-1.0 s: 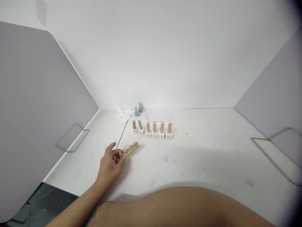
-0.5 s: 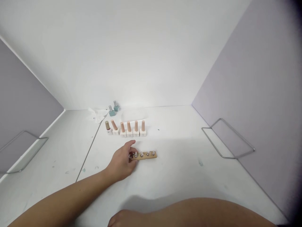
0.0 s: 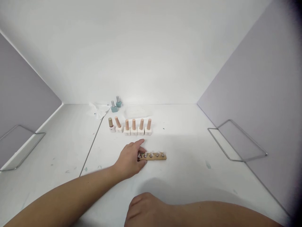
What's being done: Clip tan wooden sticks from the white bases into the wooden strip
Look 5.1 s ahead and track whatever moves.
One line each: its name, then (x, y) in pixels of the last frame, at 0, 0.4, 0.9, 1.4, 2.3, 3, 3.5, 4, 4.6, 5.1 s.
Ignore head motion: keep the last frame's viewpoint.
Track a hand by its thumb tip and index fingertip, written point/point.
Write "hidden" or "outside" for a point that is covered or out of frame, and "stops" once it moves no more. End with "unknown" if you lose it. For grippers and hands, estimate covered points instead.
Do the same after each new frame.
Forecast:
wooden strip with metal nail-tip holders: (152, 156) (151, 156) (151, 157) (150, 157) (149, 158) (145, 158) (148, 157) stops
tan nail polish brush cap: (134, 124) (134, 124) (134, 124) (133, 126) (135, 122) (140, 121) (152, 148) (153, 148) (150, 148) (150, 146)
left hand: (142, 161)/(142, 141) (143, 162)/(144, 142) (144, 164)/(146, 142) (144, 164)/(145, 144) (145, 165)/(145, 145) (136, 170)/(133, 145) (137, 163)/(138, 146) (138, 162)/(139, 147) stops

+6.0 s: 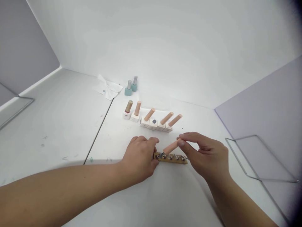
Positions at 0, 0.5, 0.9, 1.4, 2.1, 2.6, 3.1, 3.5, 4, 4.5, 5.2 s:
tan nail polish brush cap: (171, 147) (174, 145) (169, 146) (175, 145) (173, 144) (171, 146) (176, 143) (179, 148) stops
right hand: (180, 139)/(179, 140) (183, 137)/(183, 137) (178, 137)/(177, 138) (183, 136)/(184, 137) (182, 136)/(183, 137) (180, 137)/(180, 138) (185, 136)/(186, 137) (189, 140)/(190, 140) (187, 142)/(185, 142) stops

